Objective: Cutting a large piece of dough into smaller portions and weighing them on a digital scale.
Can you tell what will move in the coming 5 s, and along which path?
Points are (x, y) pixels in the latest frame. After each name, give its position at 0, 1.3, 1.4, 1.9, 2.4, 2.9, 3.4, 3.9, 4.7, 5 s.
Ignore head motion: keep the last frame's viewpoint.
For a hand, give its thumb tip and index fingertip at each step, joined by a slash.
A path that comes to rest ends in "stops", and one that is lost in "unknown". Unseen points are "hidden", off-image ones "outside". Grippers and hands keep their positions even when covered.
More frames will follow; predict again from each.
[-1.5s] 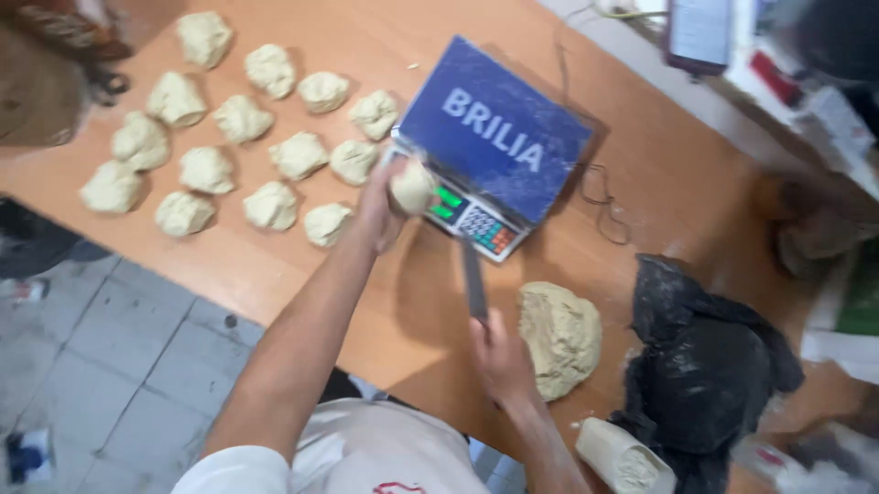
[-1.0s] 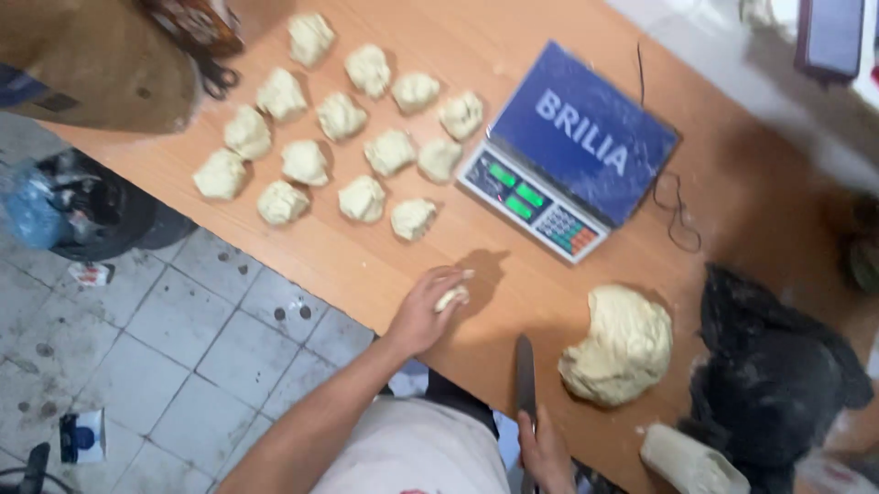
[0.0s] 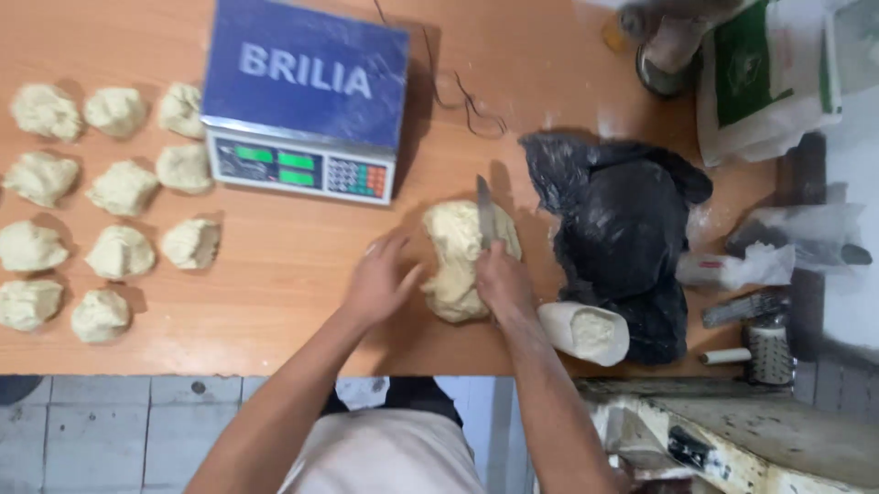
kitchen knife: (488, 226) (463, 210) (472, 250) (472, 238) (479, 242) (491, 264) (470, 287) (508, 292) (477, 315) (419, 343)
large piece of dough: (464, 255) (464, 218) (468, 241) (464, 244) (471, 240) (448, 244) (452, 268) (459, 272) (455, 293) (457, 294)
left hand: (420, 267)/(404, 233) (439, 248)/(436, 224) (434, 252)/(429, 227) (446, 220)/(430, 197) (450, 246)/(434, 215) (305, 292)/(249, 240) (438, 292)/(434, 266) (441, 303)/(441, 288) (313, 310)/(298, 260) (301, 327)/(297, 291)
right hand: (482, 258)/(494, 254) (477, 231)/(481, 240) (493, 271)/(499, 278) (496, 271)/(500, 268) (499, 276)/(507, 267) (499, 290)/(511, 288) (493, 324)/(494, 322) (514, 325)/(527, 329) (483, 343)/(494, 341) (415, 369)/(429, 370)

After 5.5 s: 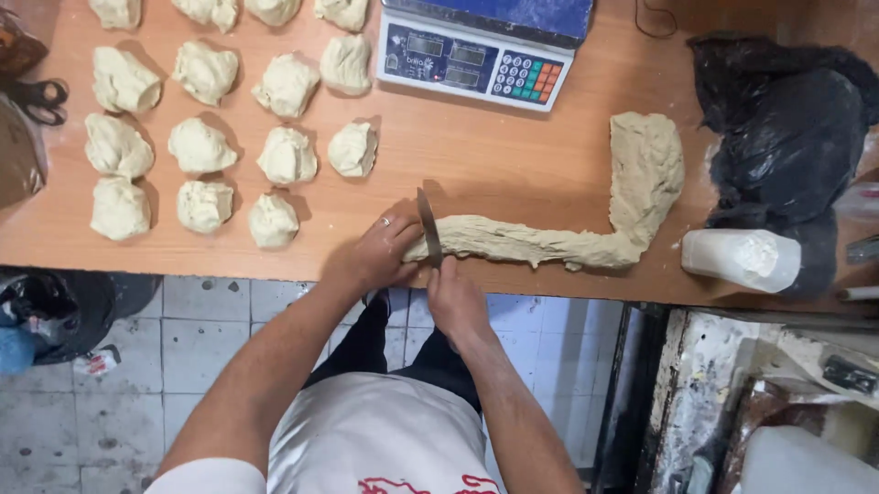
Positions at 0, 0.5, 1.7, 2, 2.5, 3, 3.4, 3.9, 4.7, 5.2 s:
kitchen knife: (431, 240) (452, 246) (536, 260) (504, 264) (452, 265) (434, 273) (488, 283) (521, 273) (514, 263) (479, 266)
large piece of dough: (591, 244) (617, 243) (605, 246) (602, 237) (586, 263) (599, 246) (596, 262) (596, 262) (596, 262) (605, 251)
small dough ball: hidden (377, 200) outside stops
left hand: (418, 263)/(423, 230) (389, 218)/(369, 181) (445, 255)/(445, 228) (453, 241)/(444, 211) (411, 251)/(418, 240) (421, 244)/(424, 231) (433, 173)/(429, 151) (442, 163)/(435, 161) (451, 175)/(453, 178) (442, 240)/(437, 217)
right hand: (434, 278)/(443, 276) (444, 271)/(455, 273) (527, 283)/(528, 284) (492, 292)/(494, 294) (458, 292)/(468, 288) (435, 299)/(447, 295) (477, 304)/(483, 310) (512, 288)/(517, 296) (505, 283)/(509, 289) (473, 287)/(480, 294)

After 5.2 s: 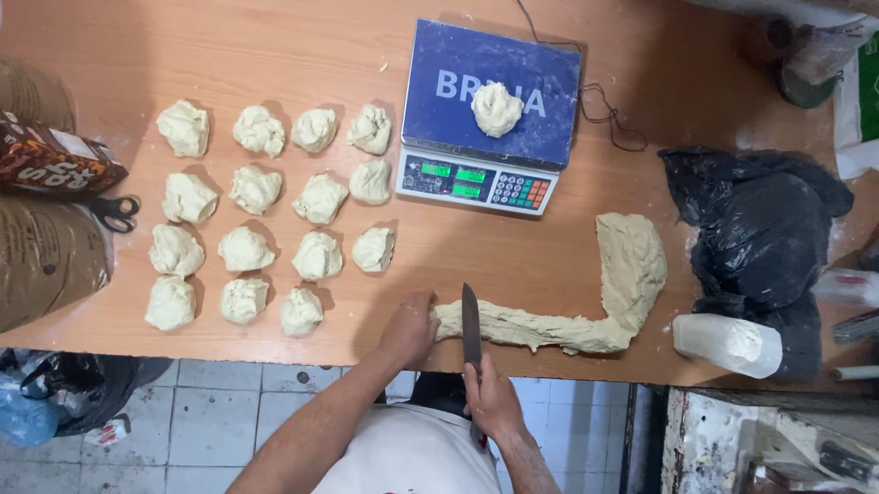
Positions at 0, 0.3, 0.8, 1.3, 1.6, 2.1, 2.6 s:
kitchen knife: (471, 346) (485, 330) (442, 357) (464, 339) (506, 344) (523, 203) (557, 213)
large piece of dough: (588, 329) (586, 336) (592, 330) (614, 327) stops
small dough ball: (496, 108) (496, 108) (496, 108) (496, 108) (510, 118) (500, 125) (486, 127)
left hand: (437, 321)/(432, 300) (425, 329)/(431, 315) (418, 331)/(419, 323) (437, 273)/(439, 240) (501, 150)/(508, 130) (482, 172)/(502, 142) (433, 318)/(434, 299)
right hand: (465, 366)/(472, 373) (479, 345)/(485, 343) (448, 383)/(458, 384) (461, 365)/(466, 372) (500, 367)/(501, 371) (513, 226)/(514, 234) (544, 240)/(550, 248)

